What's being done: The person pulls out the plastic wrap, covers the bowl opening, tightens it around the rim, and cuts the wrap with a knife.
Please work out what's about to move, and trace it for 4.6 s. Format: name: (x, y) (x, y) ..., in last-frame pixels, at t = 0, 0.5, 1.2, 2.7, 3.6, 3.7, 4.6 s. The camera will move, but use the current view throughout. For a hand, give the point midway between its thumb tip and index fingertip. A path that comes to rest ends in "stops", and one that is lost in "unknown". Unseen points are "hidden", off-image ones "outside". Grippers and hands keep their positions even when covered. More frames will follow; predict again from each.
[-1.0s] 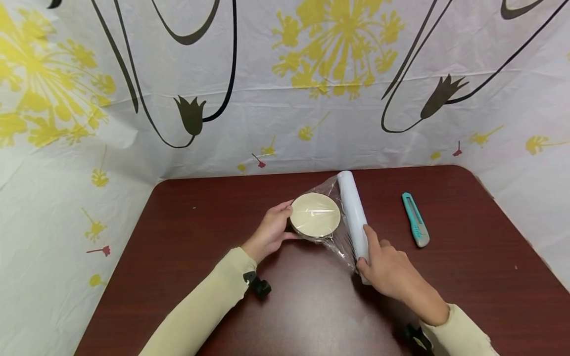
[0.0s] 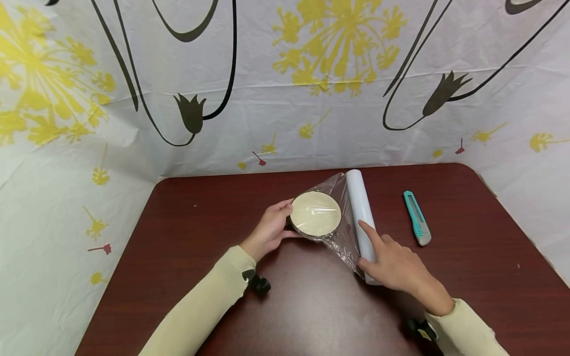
white roll of plastic wrap: (362, 222) (368, 222) (372, 222) (382, 224) stops
right hand: (366, 240) (374, 235) (376, 236) (386, 233) stops

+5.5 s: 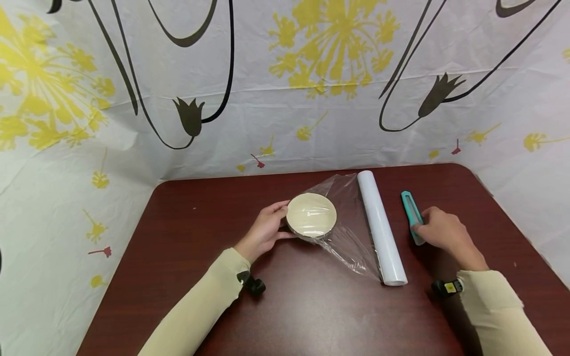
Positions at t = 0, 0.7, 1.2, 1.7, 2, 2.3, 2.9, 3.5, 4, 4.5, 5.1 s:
teal utility knife: (413, 218) (411, 216) (412, 215) (417, 207) (414, 209) (408, 206) (391, 200) (371, 198) (370, 199) (367, 200) (366, 201)
left hand: (295, 204) (295, 204) (296, 205) (296, 202) (300, 191) (309, 184) (325, 182) (329, 184) (328, 185) (330, 183) (331, 181)
right hand: (427, 222) (415, 221) (417, 220) (427, 211) (421, 210) (418, 210) (397, 198) (377, 199) (375, 198) (372, 199) (372, 202)

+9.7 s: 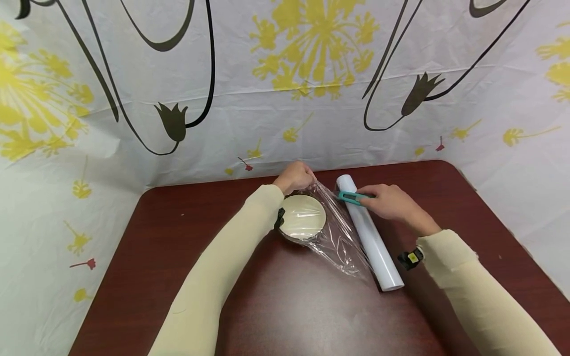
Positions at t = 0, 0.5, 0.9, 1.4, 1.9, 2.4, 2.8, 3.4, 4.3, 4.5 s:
teal utility knife: (360, 200) (361, 200) (358, 198) (356, 197) (360, 200) (361, 206) (366, 210) (375, 219) (398, 245) (406, 253)
right hand: (363, 196) (365, 196) (361, 194) (360, 192) (365, 196) (369, 200) (372, 205) (382, 213) (402, 238) (409, 245)

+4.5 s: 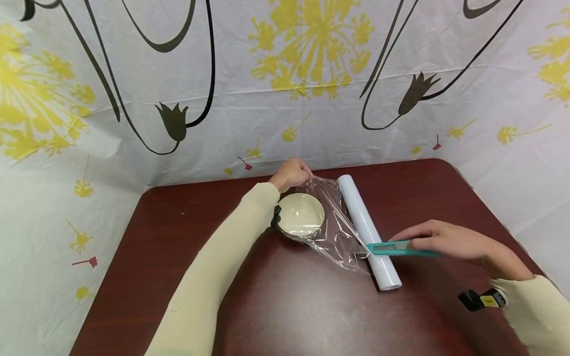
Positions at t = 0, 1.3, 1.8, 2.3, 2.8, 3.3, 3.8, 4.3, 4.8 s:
teal utility knife: (403, 249) (430, 278) (435, 285) (434, 261) (416, 216) (398, 203) (391, 200) (393, 199) (399, 204)
left hand: (316, 179) (316, 178) (315, 178) (311, 181) (293, 196) (289, 208) stops
right hand: (405, 242) (430, 269) (435, 276) (435, 252) (419, 214) (401, 198) (396, 193) (404, 198) (411, 203)

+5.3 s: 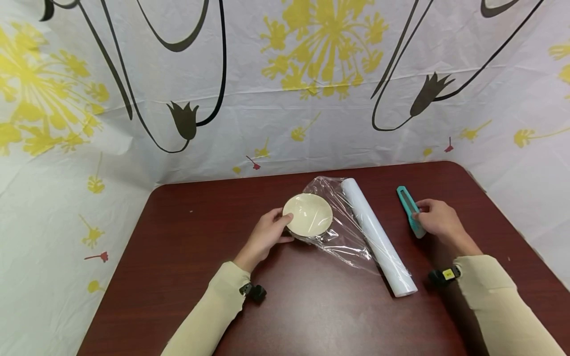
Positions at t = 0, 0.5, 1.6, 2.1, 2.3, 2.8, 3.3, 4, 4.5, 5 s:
clear plastic wrap sheet: (336, 222) (336, 222) (335, 221) (329, 214) (329, 215) (327, 216) (325, 215) (320, 213) stops
right hand: (423, 210) (427, 213) (362, 237) (356, 230) (351, 223) (351, 232) (346, 231) (338, 223) (336, 232) (329, 232)

